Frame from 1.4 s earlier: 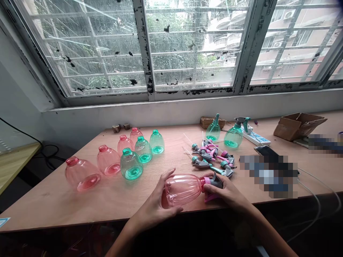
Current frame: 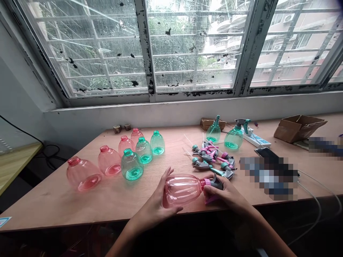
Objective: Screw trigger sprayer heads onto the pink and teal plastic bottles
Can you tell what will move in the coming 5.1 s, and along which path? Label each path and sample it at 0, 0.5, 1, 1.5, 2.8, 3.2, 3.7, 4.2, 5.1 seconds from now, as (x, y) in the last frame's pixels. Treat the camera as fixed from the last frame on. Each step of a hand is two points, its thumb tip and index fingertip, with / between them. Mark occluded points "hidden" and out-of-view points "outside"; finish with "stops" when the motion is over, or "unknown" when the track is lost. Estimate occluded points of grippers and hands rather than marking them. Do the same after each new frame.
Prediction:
left hand: (181, 209)/(170, 168) (174, 191)/(169, 168) (180, 202)/(172, 168) (174, 190)/(170, 170) (180, 201)/(171, 168) (173, 188)/(171, 170) (177, 193)/(173, 171) (180, 205)/(175, 172) (178, 196)/(172, 169)

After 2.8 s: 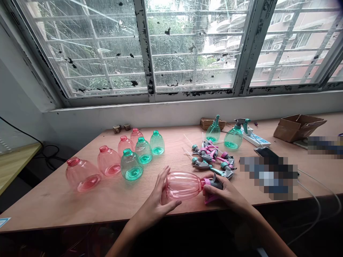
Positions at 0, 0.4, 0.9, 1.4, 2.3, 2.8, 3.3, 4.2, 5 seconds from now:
left hand: (180, 201)/(171, 168) (172, 188)/(171, 170) (177, 193)/(172, 171) (180, 205)/(174, 172) (177, 196)/(172, 169) stops

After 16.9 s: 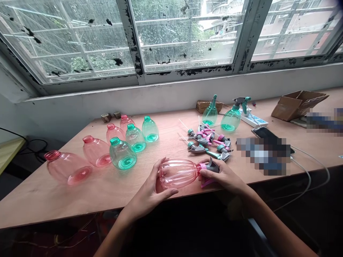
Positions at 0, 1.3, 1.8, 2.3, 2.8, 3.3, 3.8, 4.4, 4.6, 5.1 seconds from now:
left hand: (176, 189)/(167, 157) (176, 189)/(167, 157) (176, 191)/(167, 157) (177, 190)/(167, 157) (173, 182)/(167, 157) (177, 193)/(166, 155) (176, 187)/(164, 154) (177, 190)/(161, 154) stops

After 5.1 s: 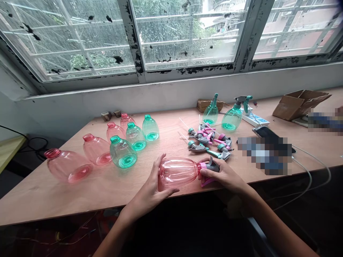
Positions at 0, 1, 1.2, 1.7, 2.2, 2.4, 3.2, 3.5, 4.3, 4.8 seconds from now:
left hand: (177, 188)/(165, 153) (177, 188)/(165, 153) (177, 188)/(164, 153) (175, 184)/(164, 153) (175, 185)/(165, 154) (171, 179)/(164, 155) (173, 183)/(167, 157) (175, 186)/(168, 157) (172, 182)/(164, 154) (177, 188)/(168, 155)

